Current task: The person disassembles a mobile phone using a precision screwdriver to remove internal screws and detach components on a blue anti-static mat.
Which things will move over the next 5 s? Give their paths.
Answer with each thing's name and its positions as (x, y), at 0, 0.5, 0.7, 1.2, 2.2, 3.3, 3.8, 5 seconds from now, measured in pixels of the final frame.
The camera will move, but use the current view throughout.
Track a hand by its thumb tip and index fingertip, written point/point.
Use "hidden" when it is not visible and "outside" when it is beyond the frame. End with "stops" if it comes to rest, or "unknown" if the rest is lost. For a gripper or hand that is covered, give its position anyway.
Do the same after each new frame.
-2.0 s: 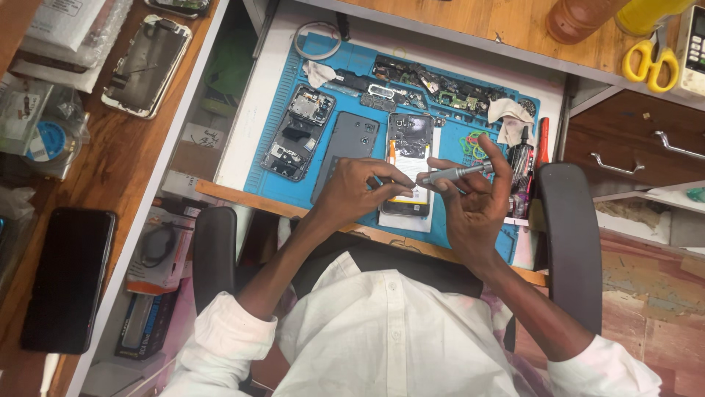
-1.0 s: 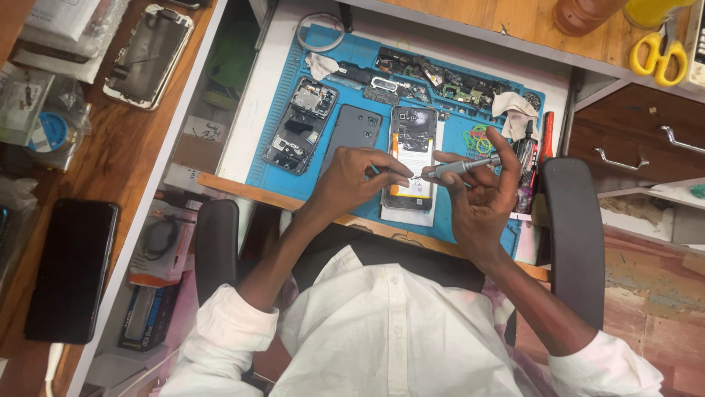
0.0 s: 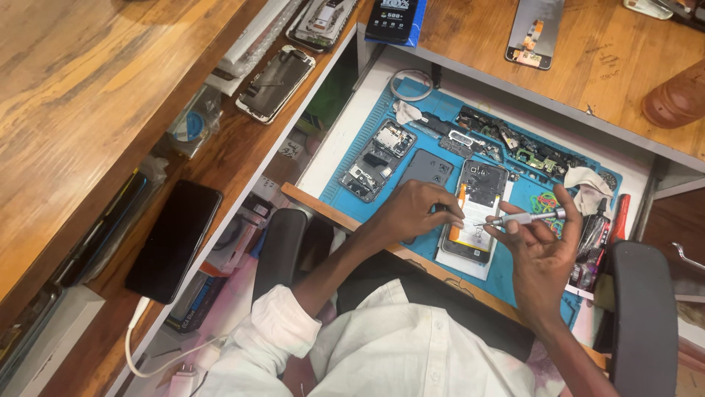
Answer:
silver-grey precision screwdriver: (521, 218) (489, 228) (489, 222) (489, 220) (485, 221) (465, 235) stops
left hand: (459, 224)/(459, 216) (446, 210)/(447, 204) (447, 214)/(449, 208) (447, 224)/(448, 217) (440, 253)/(443, 252) (438, 246)/(444, 243) (438, 225)/(441, 220) (440, 222)/(442, 218)
right hand: (512, 223)/(555, 189) (478, 235)/(503, 198) (475, 229)/(501, 192) (478, 225)/(505, 188) (474, 227)/(500, 188) (473, 244)/(462, 219) (476, 250)/(460, 216) (484, 248)/(462, 215)

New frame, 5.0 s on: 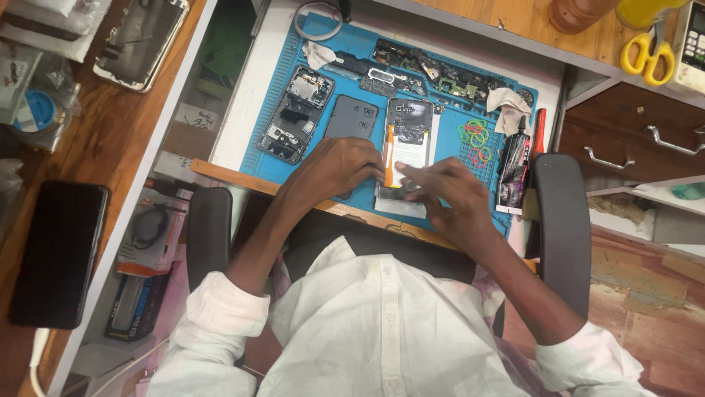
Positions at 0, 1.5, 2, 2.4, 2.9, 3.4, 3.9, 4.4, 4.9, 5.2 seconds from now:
silver-grey precision screwdriver: (409, 183) (404, 188) (402, 191) (401, 192) (409, 188) (437, 162) (435, 164) (434, 163) (423, 168) (419, 169)
left hand: (378, 176)/(380, 171) (383, 178)/(384, 172) (384, 175)/(384, 171) (383, 178)/(383, 172) (383, 177)/(385, 174) (393, 180)/(393, 176) (395, 184)/(393, 176) (385, 171)/(383, 164) (377, 162)/(375, 158) (375, 164)/(376, 159)
right hand: (425, 195)/(399, 166) (416, 197)/(395, 171) (414, 200)/(388, 180) (414, 199)/(391, 179) (418, 196)/(403, 171) (431, 171)/(461, 126) (427, 173)/(460, 128) (424, 174)/(459, 127) (410, 186)/(438, 131) (409, 188)/(433, 132)

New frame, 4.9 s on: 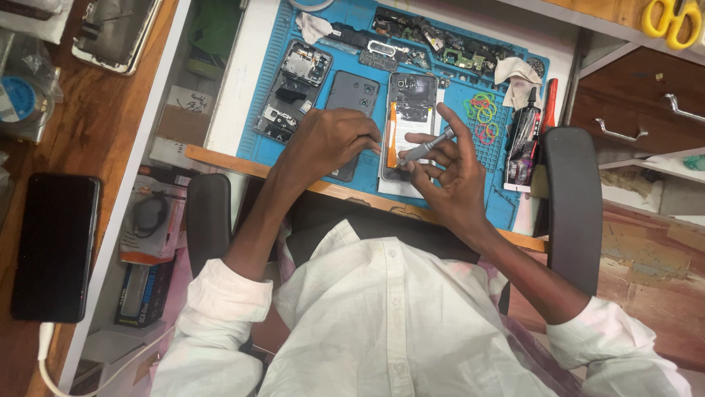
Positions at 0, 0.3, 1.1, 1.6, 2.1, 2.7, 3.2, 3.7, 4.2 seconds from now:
silver-grey precision screwdriver: (425, 147) (422, 149) (414, 153) (402, 160) (394, 166) (387, 169) (381, 171) (383, 170) hidden
left hand: (377, 142)/(374, 138) (375, 144)/(376, 139) (379, 160)/(381, 154) (380, 159)/(383, 148) (373, 156)/(384, 151) (374, 154)/(377, 146) (371, 151)/(394, 129) (373, 150)/(392, 131) (372, 155)/(394, 131)
right hand: (413, 167)/(441, 106) (411, 169)/(436, 108) (407, 172)/(429, 112) (420, 169)/(384, 147) (410, 166)/(374, 151) (392, 185)/(365, 172) (387, 175)/(365, 154) (394, 176)/(372, 150) (389, 182)/(365, 161)

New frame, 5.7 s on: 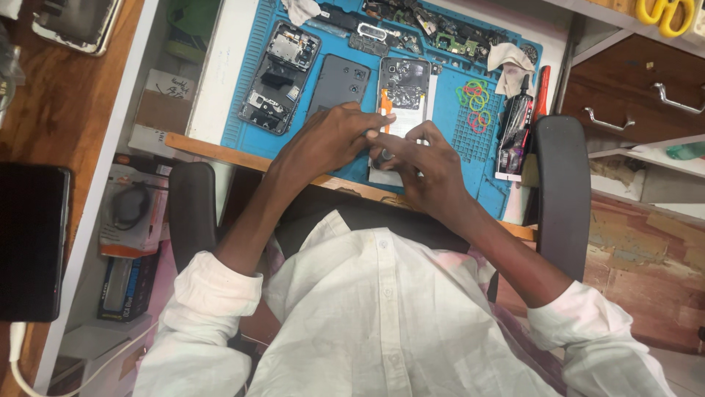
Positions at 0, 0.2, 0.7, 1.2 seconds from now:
silver-grey precision screwdriver: (387, 154) (400, 148) (481, 103) (441, 52)
left hand: (368, 140)/(390, 116) (375, 142)/(394, 115) (374, 126)/(385, 102) (374, 131)/(392, 99)
right hand: (396, 161)/(372, 135) (394, 158)/(390, 129) (473, 105)/(495, 68) (409, 65)/(420, 54)

